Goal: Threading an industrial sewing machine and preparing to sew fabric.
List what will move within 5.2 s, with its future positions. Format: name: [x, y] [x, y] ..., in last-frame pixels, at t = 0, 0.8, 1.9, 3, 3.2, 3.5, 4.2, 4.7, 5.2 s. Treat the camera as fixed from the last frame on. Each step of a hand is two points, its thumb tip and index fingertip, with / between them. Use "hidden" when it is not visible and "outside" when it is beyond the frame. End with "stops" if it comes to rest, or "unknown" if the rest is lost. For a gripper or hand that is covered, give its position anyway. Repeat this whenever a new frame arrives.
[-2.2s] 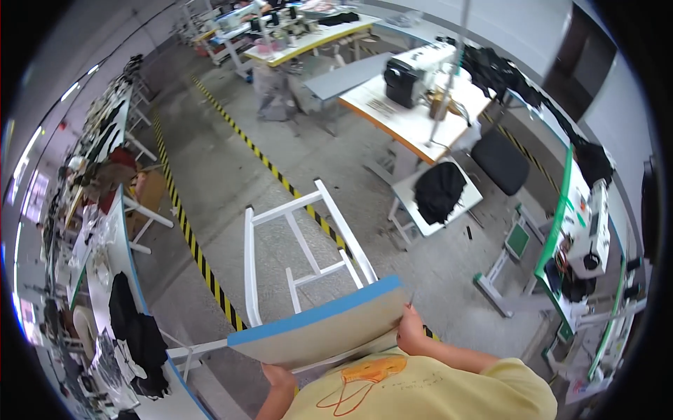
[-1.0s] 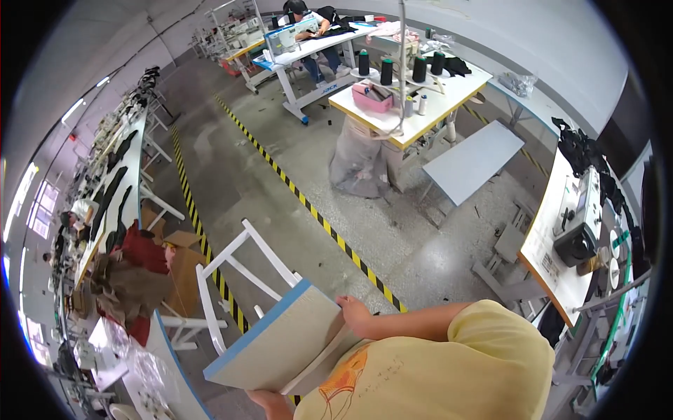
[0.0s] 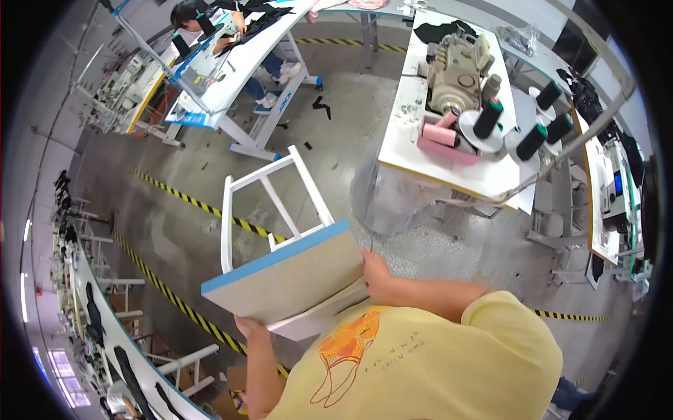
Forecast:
white stool with blue-edged seat: [289, 278] [297, 75] [342, 71] [369, 56] stops
left hand: [236, 308]/[243, 296] [263, 94]/[270, 95] [318, 90]/[315, 89] [319, 102]/[314, 105] [342, 92]/[338, 95] [401, 78]/[398, 79] [423, 76]/[421, 76] [392, 75]/[390, 76] [418, 48]/[424, 48]
right hand: [362, 251]/[358, 254] [350, 103]/[348, 105] [358, 99]/[363, 105] [348, 167]/[347, 170] [333, 167]/[330, 171] [324, 134]/[325, 138] [375, 127]/[375, 130] [368, 144]/[366, 146] [408, 112]/[408, 116]

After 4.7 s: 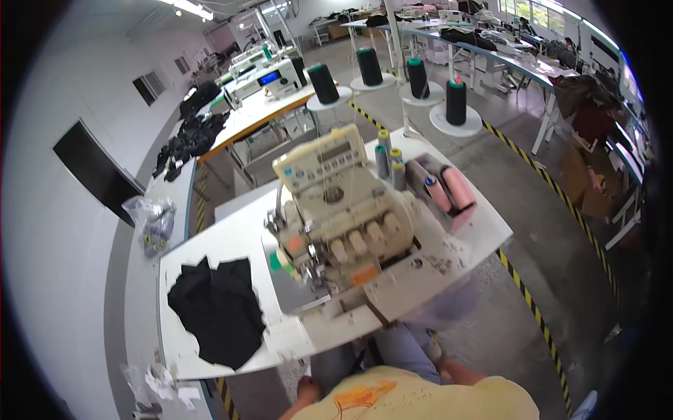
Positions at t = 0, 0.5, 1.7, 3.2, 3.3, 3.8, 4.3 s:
pink thread snips: hidden [438, 268] [424, 271] stops
left hand: [314, 378]/[314, 381] [282, 341]/[279, 332] [279, 344]/[276, 335] [283, 347]/[278, 336] [283, 348]/[277, 336] [278, 329]/[275, 320] [270, 206]/[280, 195]
right hand: [432, 331]/[434, 332] [440, 261]/[441, 260] [422, 249]/[424, 239] [419, 182]/[412, 180] [407, 183]/[409, 185] [414, 176]/[409, 182] [355, 281]/[350, 272]

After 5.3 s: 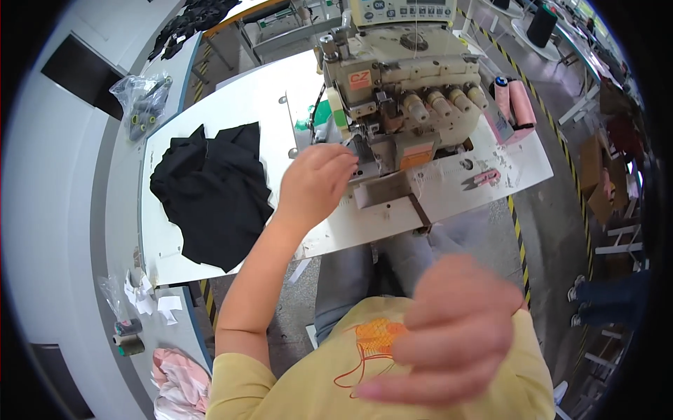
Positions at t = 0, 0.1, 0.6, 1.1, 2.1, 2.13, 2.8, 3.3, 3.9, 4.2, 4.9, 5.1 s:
pink thread snips: [482, 180] [482, 180] [482, 180] [478, 180] [380, 179] [380, 179] [374, 163] [374, 160] [370, 152] [373, 189] [386, 203] [376, 212]
white thread strands: hidden hidden hidden hidden [353, 143] [353, 143] [351, 146] [351, 144] [350, 143] [331, 138] [290, 128] [302, 102]
left hand: [347, 159]/[346, 148] [352, 159]/[346, 140] [325, 128]/[318, 128] [285, 108]/[292, 113] [345, 154]/[337, 164] [342, 153]/[336, 164] [338, 152]/[325, 167] unknown
right hand: [365, 369]/[363, 378] outside [472, 310]/[468, 321] [488, 187]/[483, 176] [387, 165]/[363, 178] [385, 162]/[363, 174] [377, 149]/[363, 155] [378, 147]/[365, 153] [377, 144]/[367, 152] [377, 174]/[366, 187] [375, 198]/[375, 222] [363, 210]/[363, 232]

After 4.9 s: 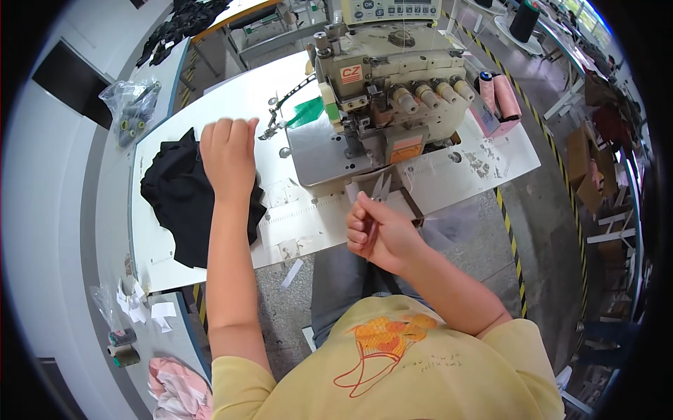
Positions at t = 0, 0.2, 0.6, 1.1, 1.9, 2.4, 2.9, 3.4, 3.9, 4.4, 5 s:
pink thread snips: [376, 197] [367, 207] [377, 207] [327, 190] [453, 129] [418, 158] hidden hidden hidden hidden [407, 159]
white thread strands: [279, 128] [289, 103] [281, 118] [221, 234] [332, 167] [294, 193] [244, 215] [219, 224] [216, 214] [216, 216] [219, 232]
left hand: [257, 121]/[247, 131] [270, 83]/[258, 90] [254, 112]/[245, 115] [126, 305]/[127, 307] [279, 218]/[292, 214] [223, 214]/[230, 210] [220, 232]/[220, 221] [157, 278]/[155, 273] [118, 299]/[115, 297] [105, 306]/[104, 306] [95, 364]/[96, 366]
right hand: [365, 193]/[366, 216] [354, 205]/[356, 226] [362, 206]/[358, 221] [322, 167]/[307, 162] [442, 118]/[432, 106] [411, 153]/[401, 145] [405, 161]/[394, 147] [414, 158]/[403, 146] [409, 156]/[399, 149] [437, 147]/[432, 146] [402, 153]/[406, 140]

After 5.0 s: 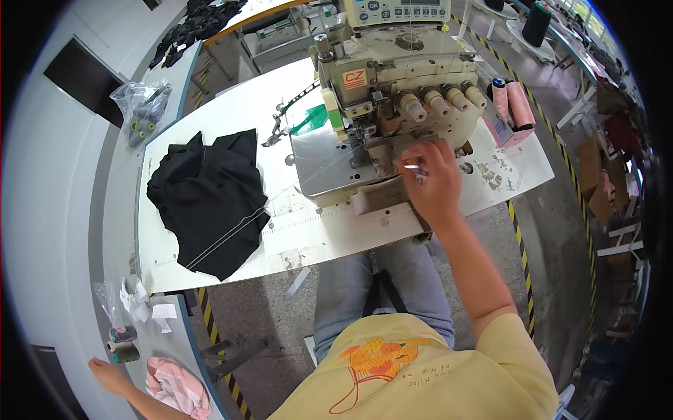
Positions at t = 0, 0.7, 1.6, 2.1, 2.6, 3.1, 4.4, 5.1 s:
pink thread snips: [416, 169] [412, 190] [391, 169] [401, 175] [384, 165] [426, 211] [423, 206] [418, 160]
sewing machine front cover with orange label: [408, 153] [408, 178] [403, 199] [403, 199] [403, 199] [413, 189] [418, 180] [404, 156]
white thread strands: [226, 236] [247, 255] [326, 166] [332, 170] [329, 163] [311, 175] [246, 238] [320, 176]
left hand: [94, 357]/[94, 359] [206, 261]/[201, 247] [327, 169]/[321, 167] [327, 175]/[322, 169] [327, 168]/[323, 164] [287, 184]/[287, 179] [210, 227]/[214, 224] [318, 176]/[314, 171]
right hand: [412, 163]/[416, 150] [416, 185]/[418, 170] [385, 155]/[379, 146] [400, 162]/[394, 150] [385, 156]/[383, 152] [416, 194]/[421, 182] [415, 202]/[423, 188] [404, 158]/[413, 149]

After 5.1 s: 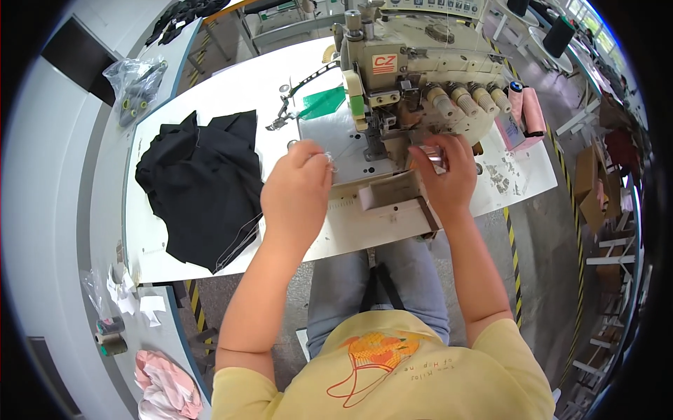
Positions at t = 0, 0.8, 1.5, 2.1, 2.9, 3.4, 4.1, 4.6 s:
pink thread snips: [433, 156] [313, 201] [446, 228] [474, 193] [434, 194] [402, 133] [408, 123] [409, 134]
white thread strands: [329, 165] [280, 204] [347, 221] [430, 192] hidden hidden hidden hidden
left hand: [327, 165]/[323, 160] [276, 212]/[272, 213] [308, 205]/[311, 196] [405, 212]/[407, 179] [375, 220]/[376, 205] [360, 132]/[347, 123] [365, 140]/[359, 139] [378, 142]/[383, 135]
right hand: [419, 153]/[429, 144] [322, 212]/[330, 202] [419, 229]/[405, 246] [466, 190]/[463, 166] [437, 195]/[427, 182] [397, 134]/[396, 112] [393, 123]/[396, 115] [395, 135]/[397, 131]

